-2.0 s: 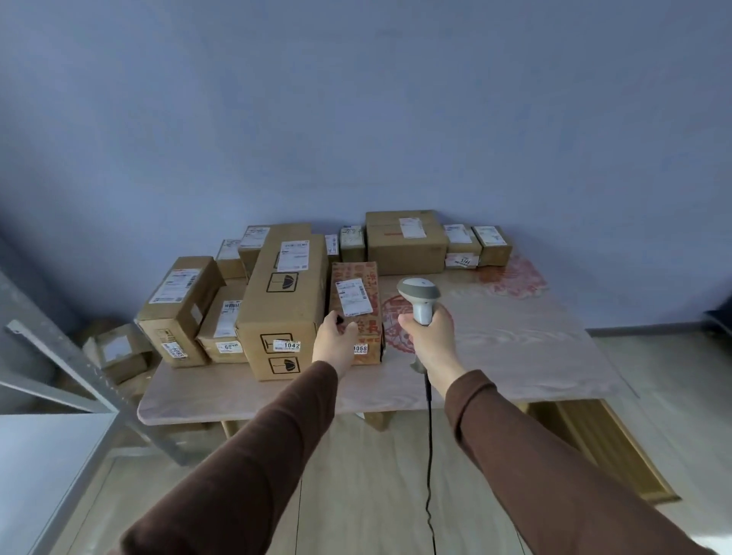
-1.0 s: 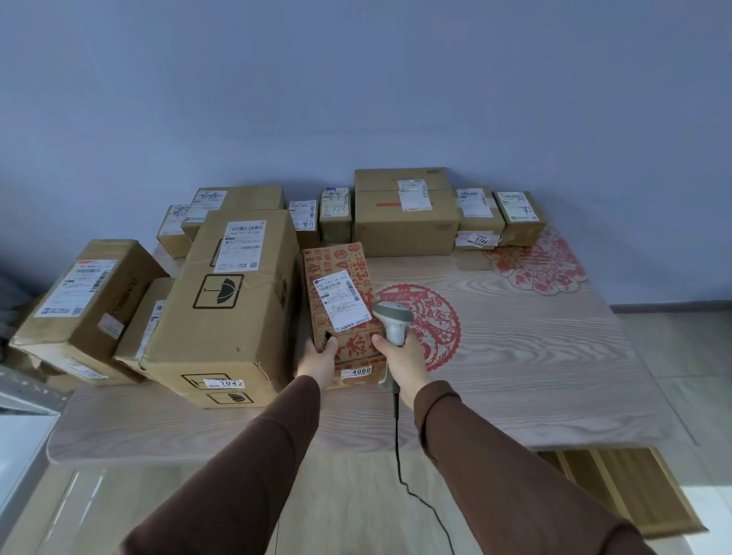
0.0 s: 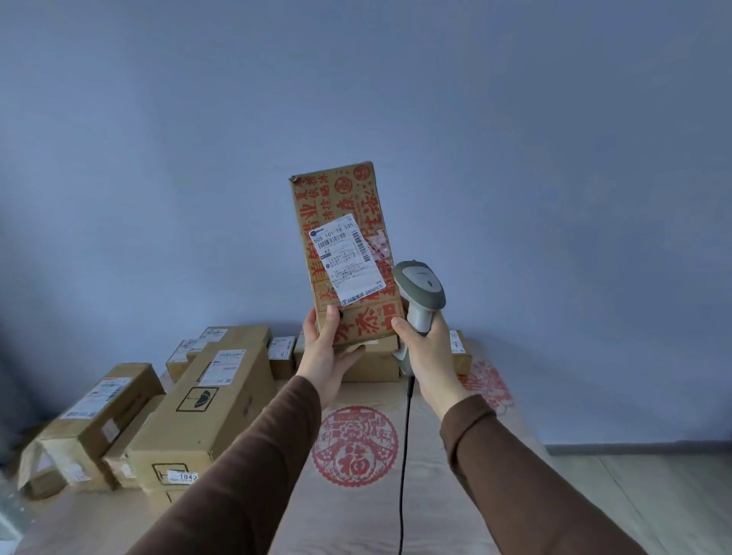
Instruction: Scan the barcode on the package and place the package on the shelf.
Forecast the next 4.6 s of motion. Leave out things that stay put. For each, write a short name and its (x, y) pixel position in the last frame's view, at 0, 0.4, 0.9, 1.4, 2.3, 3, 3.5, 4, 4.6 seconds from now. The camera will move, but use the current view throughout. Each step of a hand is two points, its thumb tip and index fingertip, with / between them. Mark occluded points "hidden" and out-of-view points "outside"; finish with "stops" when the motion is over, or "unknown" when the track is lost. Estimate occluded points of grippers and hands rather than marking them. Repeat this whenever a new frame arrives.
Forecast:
gray corded barcode scanner: (420, 302) (436, 277) (408, 257) (410, 261) (301, 272) hidden hidden hidden hidden
cardboard box with red printed characters: (347, 254) (367, 233) (373, 231) (375, 231) (193, 227) hidden hidden hidden hidden
left hand: (338, 306)/(331, 303) (354, 284)/(335, 272) (360, 286)/(337, 269) (362, 288)/(336, 272) (173, 308)/(171, 293) unknown
right hand: (394, 318)/(404, 299) (414, 288)/(420, 286) (381, 269)/(397, 258) (381, 273)/(398, 260) (253, 292)/(277, 268) unknown

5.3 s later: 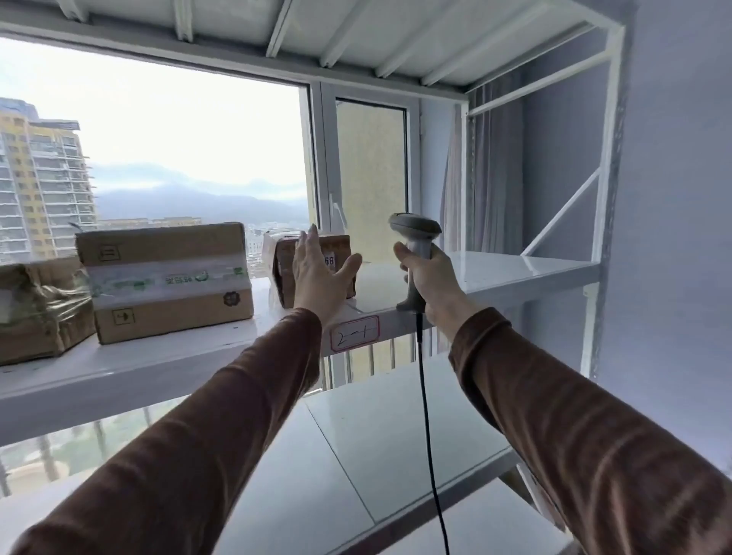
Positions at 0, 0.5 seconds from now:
gray corded barcode scanner: (417, 244) (663, 336)
left hand: (356, 254)/(310, 226) (589, 336)/(560, 319)
right hand: (395, 243)/(400, 250) (628, 345)/(638, 339)

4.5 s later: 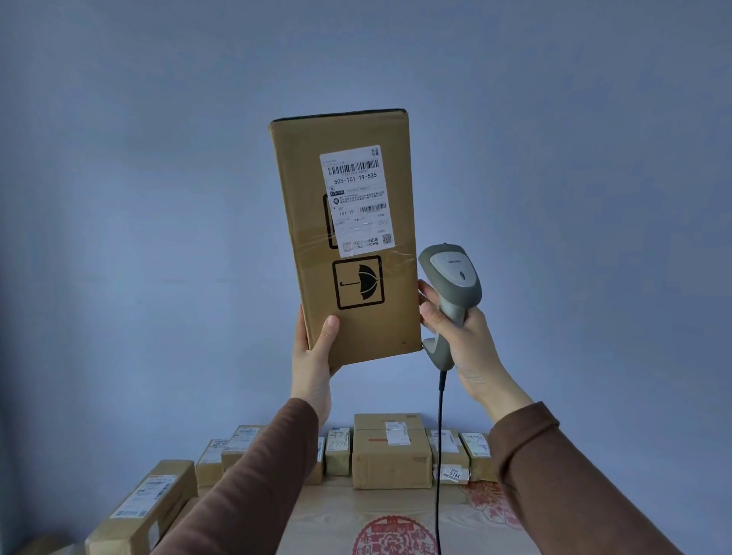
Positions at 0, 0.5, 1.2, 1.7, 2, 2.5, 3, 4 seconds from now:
gray corded barcode scanner: (451, 295) (447, 296) (393, 253) (392, 239) (391, 240) (394, 244) (419, 297) outside
large cardboard box with umbrella symbols: (347, 238) (334, 231) (332, 235) (337, 235) (339, 240) (340, 244) (309, 239) outside
left hand: (339, 317)/(315, 304) (333, 315)/(312, 306) (329, 310)/(303, 302) (328, 313)/(300, 300) (328, 315)/(297, 301) (330, 317)/(299, 304) (297, 316)/(267, 307) outside
right hand: (422, 303)/(424, 281) (417, 305)/(418, 283) (369, 264)/(380, 264) (369, 244)/(380, 246) (369, 248)/(378, 250) (371, 251)/(379, 254) (389, 298)/(397, 300) outside

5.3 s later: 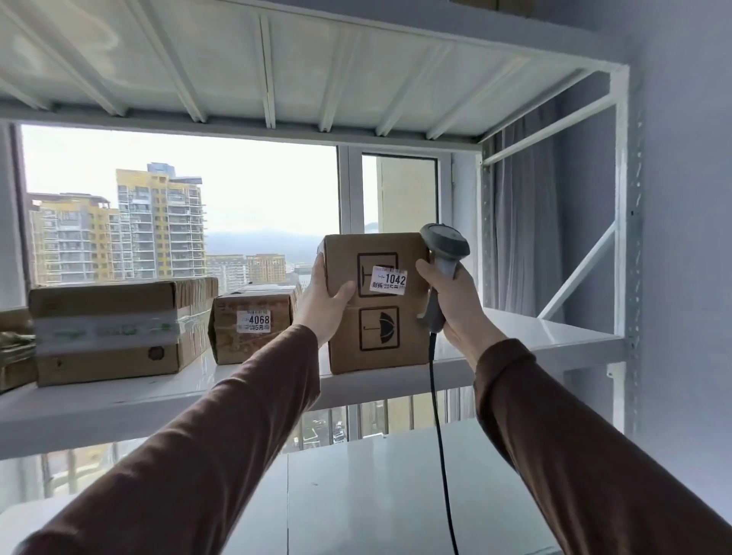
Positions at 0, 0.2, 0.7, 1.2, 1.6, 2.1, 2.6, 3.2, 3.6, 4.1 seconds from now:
gray corded barcode scanner: (444, 261) (451, 293) (426, 303) (423, 301) (483, 331) outside hidden outside outside outside
large cardboard box with umbrella symbols: (376, 301) (373, 303) (360, 298) (354, 297) (385, 308) stops
left hand: (358, 276)/(325, 252) (356, 314)/(316, 278) (349, 321)/(314, 290) (345, 315)/(307, 282) (408, 334)/(376, 296) outside/(664, 479) outside outside outside outside
right hand: (416, 266)/(421, 260) (425, 293)/(431, 291) (401, 299)/(405, 303) (399, 299)/(405, 303) (452, 332)/(461, 332) outside outside outside outside outside

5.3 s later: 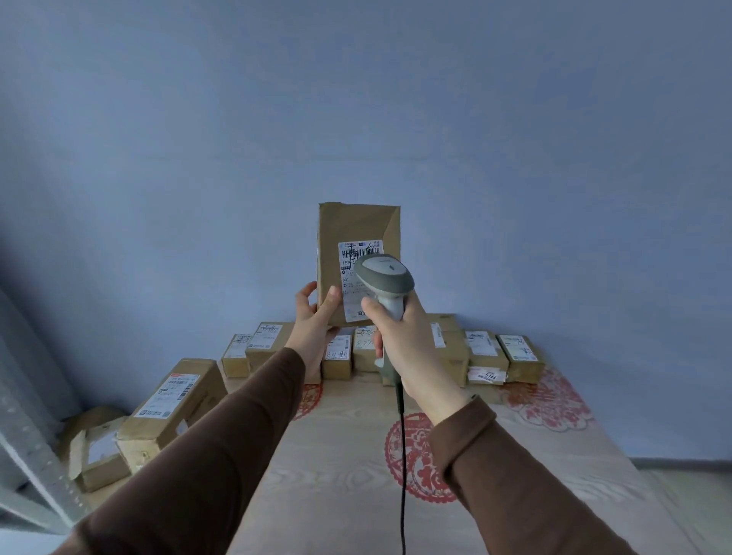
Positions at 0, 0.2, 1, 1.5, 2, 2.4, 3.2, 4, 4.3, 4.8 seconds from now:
gray corded barcode scanner: (388, 292) (392, 289) (353, 269) (4, 221) outside outside outside outside outside (117, 378)
small flat cardboard box with white label: (359, 266) (362, 262) (275, 243) outside hidden outside outside outside outside hidden
left hand: (339, 288)/(323, 282) (343, 285)/(326, 279) (248, 270)/(237, 272) outside unknown
right hand: (365, 296)/(375, 286) (368, 293)/(378, 285) (325, 273)/(333, 279) outside outside outside outside outside outside (93, 396)/(106, 397)

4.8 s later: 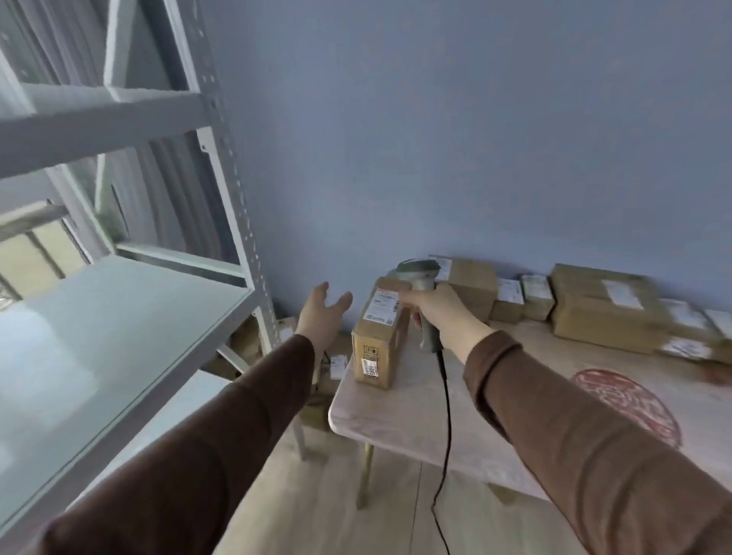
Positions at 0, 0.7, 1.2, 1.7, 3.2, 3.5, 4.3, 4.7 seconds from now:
gray corded barcode scanner: (421, 285) (427, 326) (418, 325) (530, 251) outside outside outside outside
narrow cardboard box with red-marked label: (381, 331) (381, 331) (383, 329) (477, 229) (671, 56) (659, 57) (657, 58) (555, 13)
left hand: (348, 291)/(324, 281) (366, 326)/(349, 323) (378, 320)/(375, 318) (452, 238)/(460, 231) outside/(681, 89) (730, 135)/(675, 89) outside/(675, 88) (646, 86)/(569, 57)
right hand: (402, 297)/(410, 300) (405, 327)/(414, 328) (394, 326)/(401, 324) (498, 254)/(506, 249) outside outside outside outside/(727, 73)

